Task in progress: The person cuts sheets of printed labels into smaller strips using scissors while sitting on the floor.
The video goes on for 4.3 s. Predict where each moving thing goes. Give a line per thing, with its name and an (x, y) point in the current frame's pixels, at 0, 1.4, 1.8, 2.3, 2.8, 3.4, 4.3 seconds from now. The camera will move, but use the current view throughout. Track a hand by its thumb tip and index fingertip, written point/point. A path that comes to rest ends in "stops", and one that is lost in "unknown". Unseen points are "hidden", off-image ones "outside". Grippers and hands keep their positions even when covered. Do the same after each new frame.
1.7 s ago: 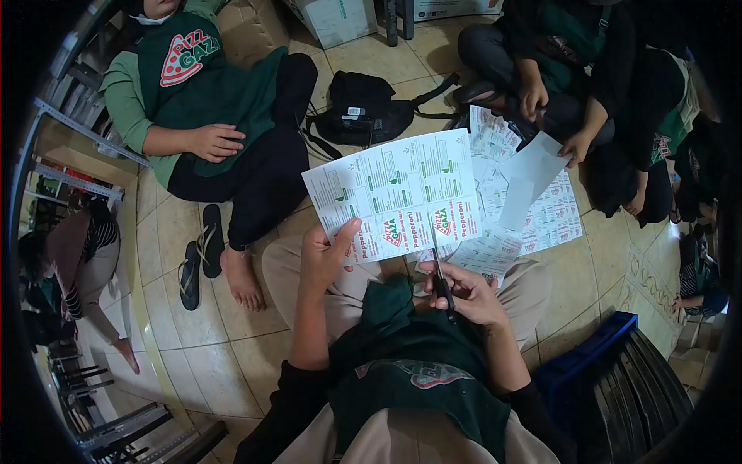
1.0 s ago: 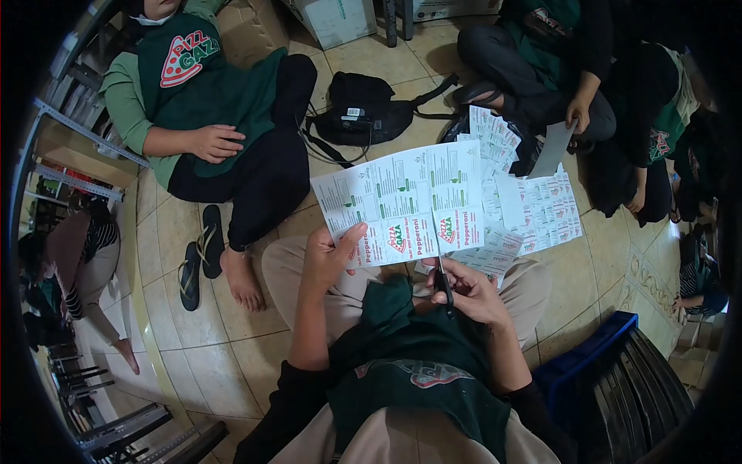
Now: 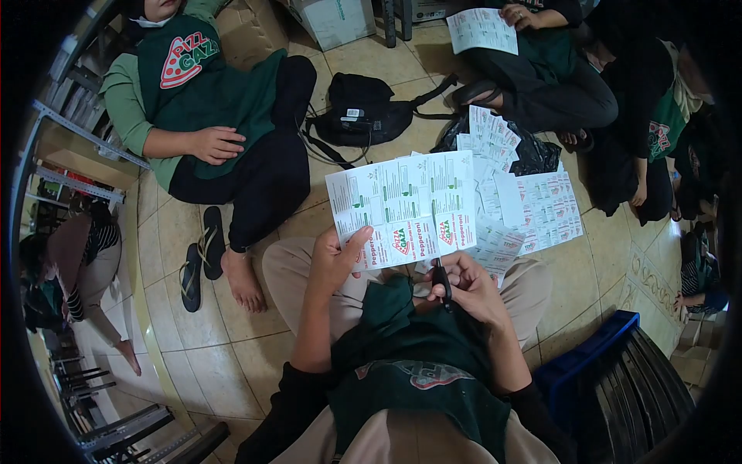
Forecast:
black-handled scissors: (441, 275) (453, 279) (455, 279) (459, 275) (456, 268) (419, 293) (418, 287)
three-label printed sheet: (402, 210) (411, 232) (412, 233) (409, 243) (408, 240) (387, 195) (392, 200)
left hand: (369, 230)/(373, 234) (381, 247)/(385, 246) (384, 250)/(387, 248) (389, 259)/(392, 257) (389, 253)/(391, 251) (376, 217)/(380, 220) (382, 219)/(387, 223)
right hand: (436, 291)/(434, 265) (443, 284)/(441, 246) (445, 282)/(443, 247) (447, 275)/(446, 242) (448, 269)/(445, 244) (418, 323)/(405, 288) (416, 310)/(404, 276)

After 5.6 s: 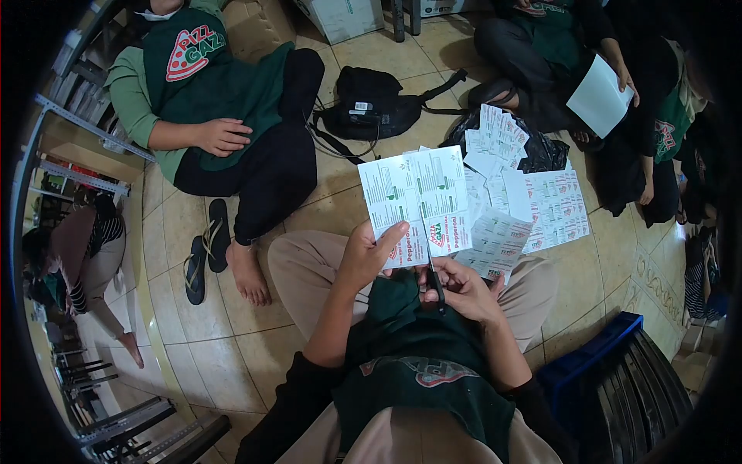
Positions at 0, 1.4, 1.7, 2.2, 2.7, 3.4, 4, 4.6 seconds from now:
black-handled scissors: (432, 276) (446, 272) (451, 271) (452, 268) (451, 265) (453, 246) (527, 244) (496, 250)
three-label printed sheet: (415, 206) (426, 226) (429, 233) (427, 240) (427, 238) (429, 231) (438, 233) hidden
three-label printed sheet: (496, 244) (496, 244) (496, 244) (496, 244) (496, 244) (496, 244) (496, 247) (503, 215)
left hand: (404, 226)/(408, 227) (423, 245)/(426, 245) (430, 254)/(433, 254) (432, 258)/(435, 258) (433, 254)/(437, 254) (433, 245)/(438, 244) (434, 239)/(408, 210) (446, 235)/(416, 185)
right hand: (427, 298)/(419, 266) (436, 285)/(433, 250) (440, 286)/(440, 248) (441, 278)/(442, 243) (444, 268)/(443, 240) (446, 255)/(447, 235) (534, 240)/(527, 233) (495, 256)/(501, 224)

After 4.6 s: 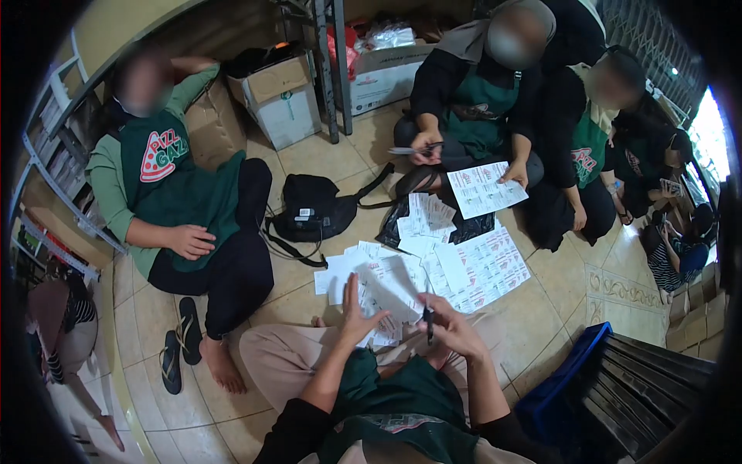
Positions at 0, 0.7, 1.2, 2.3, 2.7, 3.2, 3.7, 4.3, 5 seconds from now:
black-handled scissors: (427, 316) (419, 297) (386, 344) (385, 338) (385, 337) (386, 334) stops
three-label printed sheet: (391, 290) (347, 287) (319, 277) (321, 279) (322, 279) (329, 283) (331, 283) (335, 284) (336, 290)
left hand: (387, 313)/(355, 276) (335, 301)/(338, 299) (302, 294)/(311, 299) unknown
right hand: (426, 321)/(428, 294) (405, 323)/(408, 287) (386, 370)/(372, 338) (381, 360)/(371, 328) (381, 357)/(372, 327) (381, 353)/(373, 324) (380, 353)/(374, 325) (380, 345)/(386, 313) (383, 347)/(383, 313)

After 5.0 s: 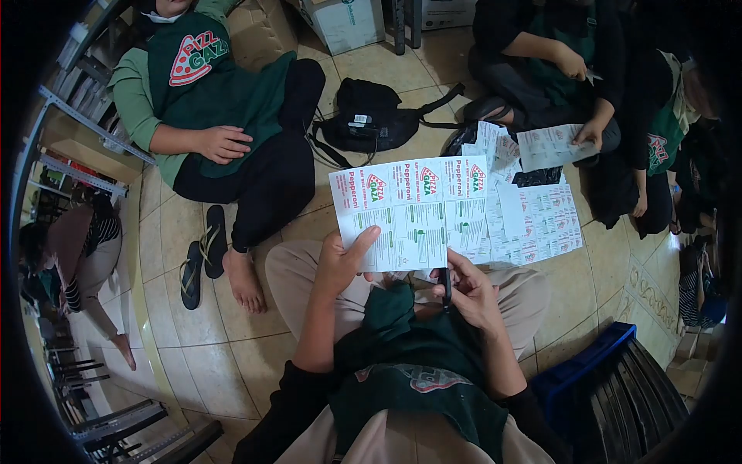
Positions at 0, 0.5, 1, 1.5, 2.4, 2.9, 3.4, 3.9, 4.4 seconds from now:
black-handled scissors: (445, 276) (453, 279) (453, 280) (454, 282) (465, 272) (447, 280) (426, 291) stops
three-label printed sheet: (408, 215) (416, 230) (417, 230) (418, 230) (419, 239) (402, 213) (398, 204) (407, 208) (404, 207)
left hand: (374, 229)/(382, 232) (386, 241)/(391, 242) (387, 240)/(390, 243) (390, 240)/(393, 242) (403, 249)/(406, 249) (393, 231)/(398, 236) (398, 233)/(397, 227) stops
right hand: (435, 290)/(442, 248) (439, 289)/(444, 249) (442, 292)/(444, 253) (447, 283)/(446, 250) (453, 271)/(456, 244) (440, 288)/(439, 261) (424, 320)/(413, 288) stops

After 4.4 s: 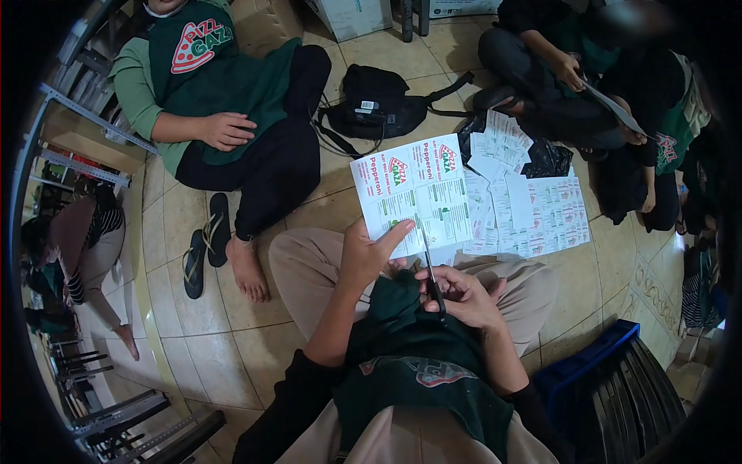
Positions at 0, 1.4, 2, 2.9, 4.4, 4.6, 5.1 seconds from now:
black-handled scissors: (432, 282) (443, 275) (439, 281) (449, 278) (449, 275) (452, 274) (455, 270)
three-label printed sheet: (413, 195) (431, 213) (404, 212) (414, 215) (426, 229) (428, 235) (430, 241)
left hand: (409, 224)/(406, 217) (427, 242)/(427, 239) (406, 222)/(411, 230) (405, 226)/(414, 230) (423, 244)/(430, 248) (425, 248)/(432, 250) (431, 252)/(435, 257)
right hand: (428, 308)/(419, 276) (433, 294)/(431, 267) (435, 302)/(429, 270) (461, 312)/(434, 275) (440, 294)/(444, 260) (441, 287)/(447, 256) (443, 280)/(452, 255)

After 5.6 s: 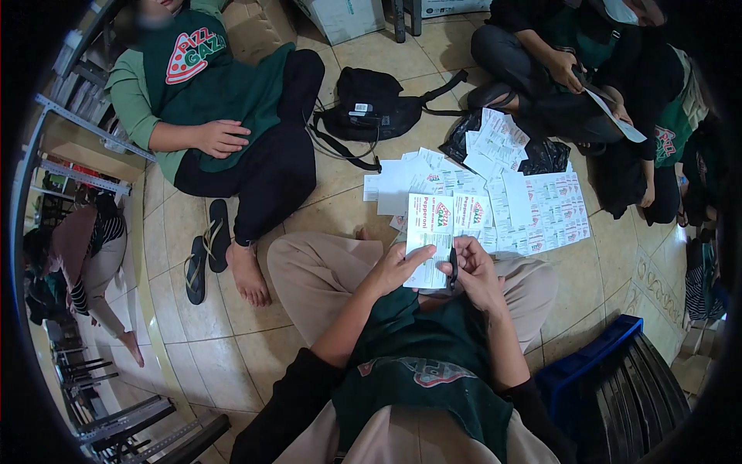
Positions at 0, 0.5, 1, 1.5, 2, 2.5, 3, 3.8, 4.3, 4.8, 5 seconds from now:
black-handled scissors: (452, 261) (474, 219) (558, 224) (562, 225) (562, 226) (563, 234) (544, 226) (440, 292) (450, 288) stops
three-label printed sheet: (429, 239) (421, 219) hidden hidden hidden hidden hidden hidden hidden hidden hidden
large six-label printed sheet: (552, 211) (552, 211) (552, 211) (552, 211) (532, 190) (494, 216) (469, 215) (408, 172) (406, 179) (414, 182) (417, 180)
left hand: (431, 249)/(435, 253) (420, 223)/(400, 206) (494, 232)/(488, 213) (495, 206)/(490, 175) (490, 194)/(488, 196) (449, 211)/(451, 208) (429, 218)/(421, 209) (334, 181)/(337, 173) (328, 187)/(331, 179) stops
right hand: (442, 266)/(450, 248) (470, 229)/(478, 209) (562, 218)/(560, 227) (565, 219)/(562, 229) (565, 220)/(562, 230) (568, 229)/(562, 238) (545, 220)/(542, 226) (439, 324)/(426, 291) (447, 327)/(432, 286) stops

